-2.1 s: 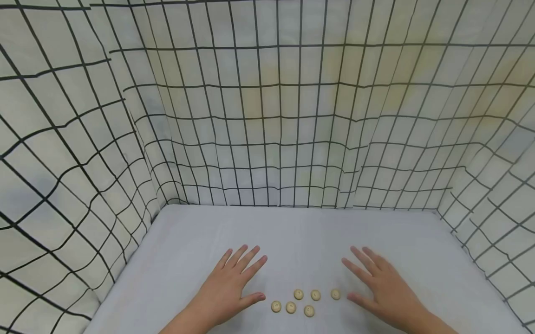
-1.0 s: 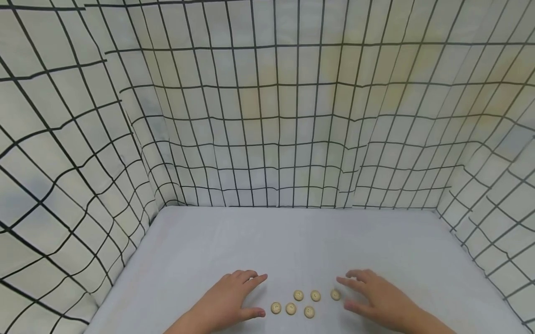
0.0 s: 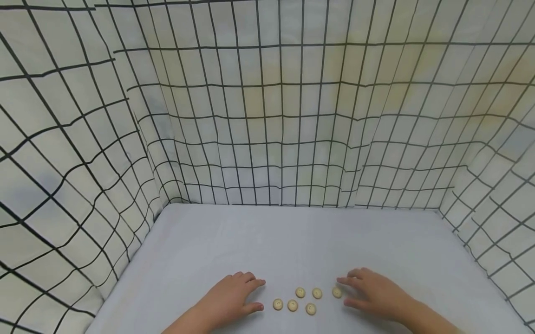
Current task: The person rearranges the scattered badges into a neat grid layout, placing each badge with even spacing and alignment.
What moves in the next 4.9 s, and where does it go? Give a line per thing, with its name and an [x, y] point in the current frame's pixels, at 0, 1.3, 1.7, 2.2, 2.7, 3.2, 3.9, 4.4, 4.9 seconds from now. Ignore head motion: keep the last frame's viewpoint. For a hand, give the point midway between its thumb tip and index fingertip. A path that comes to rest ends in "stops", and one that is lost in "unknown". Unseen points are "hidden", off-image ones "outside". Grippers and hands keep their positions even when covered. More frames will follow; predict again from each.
round cream badge: [337, 292] [337, 292] [337, 292] [337, 293] [337, 294] [338, 294] [335, 291] [331, 282] [325, 270]
left hand: [255, 295] [263, 301] [266, 302] stops
right hand: [328, 291] [323, 291] [324, 293] [325, 293] [324, 292] [325, 293] [322, 290] [318, 281] [312, 270]

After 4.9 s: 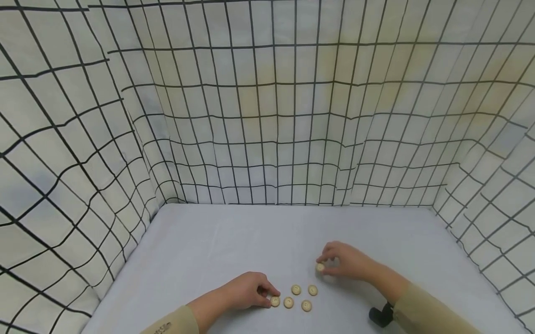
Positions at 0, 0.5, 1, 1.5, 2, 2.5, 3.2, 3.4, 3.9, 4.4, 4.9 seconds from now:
round cream badge: [320, 267] [311, 255] [303, 243] [293, 235] [287, 229] [282, 230] stops
right hand: [307, 267] [299, 255] [291, 244] [281, 235] [276, 230] [272, 230] [272, 228] [272, 227] [275, 225] [285, 229] [292, 242]

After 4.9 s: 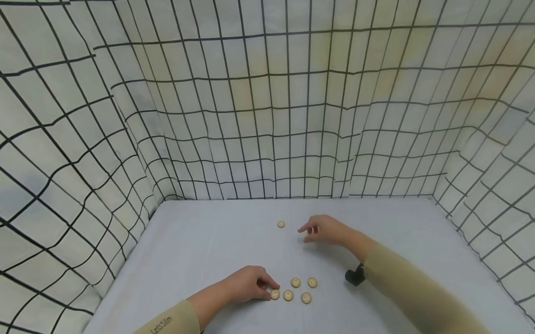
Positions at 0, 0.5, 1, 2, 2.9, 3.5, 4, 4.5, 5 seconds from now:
round cream badge: [312, 282] [312, 282] [312, 282] [312, 283] [313, 281] [314, 271] [316, 259] [312, 246] [308, 234]
right hand: [290, 236] [299, 258] [303, 275] [300, 283] [300, 282] [302, 271] [304, 259] [301, 247] [298, 235]

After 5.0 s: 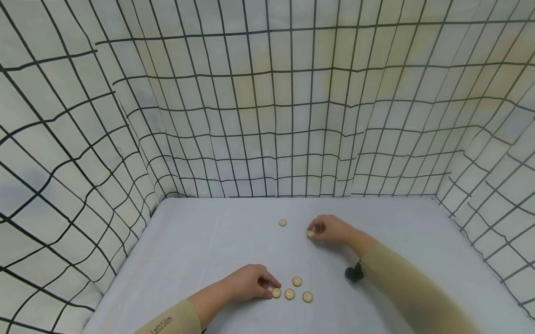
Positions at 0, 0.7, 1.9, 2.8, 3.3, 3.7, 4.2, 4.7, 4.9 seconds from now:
round cream badge: [310, 233] [305, 223] stops
right hand: [299, 234] [293, 223] [293, 221] [293, 221] [295, 224] [299, 230] [304, 247] [302, 263] [299, 271]

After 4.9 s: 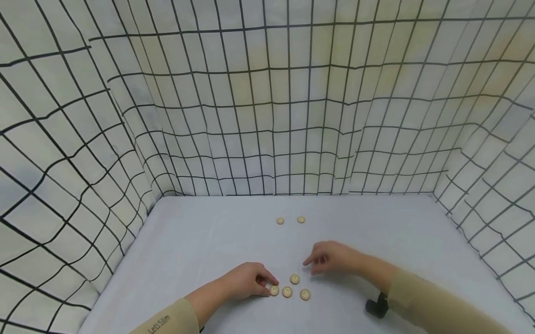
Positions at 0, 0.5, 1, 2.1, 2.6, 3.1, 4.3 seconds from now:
round cream badge: [305, 294] [305, 294] [305, 294] [305, 295] [305, 295] [306, 294] [316, 265]
right hand: [297, 269] [292, 288] [292, 295] [293, 295] [293, 295] [294, 293] [304, 266]

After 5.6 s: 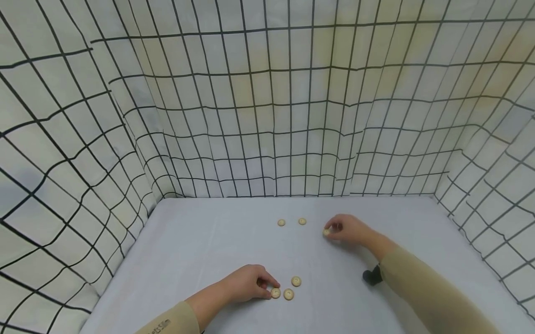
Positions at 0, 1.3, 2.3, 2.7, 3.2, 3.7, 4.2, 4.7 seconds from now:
round cream badge: [327, 232] [325, 221] stops
right hand: [315, 233] [314, 221] [313, 220] [313, 220] [313, 220] [308, 228] [300, 246] [292, 269]

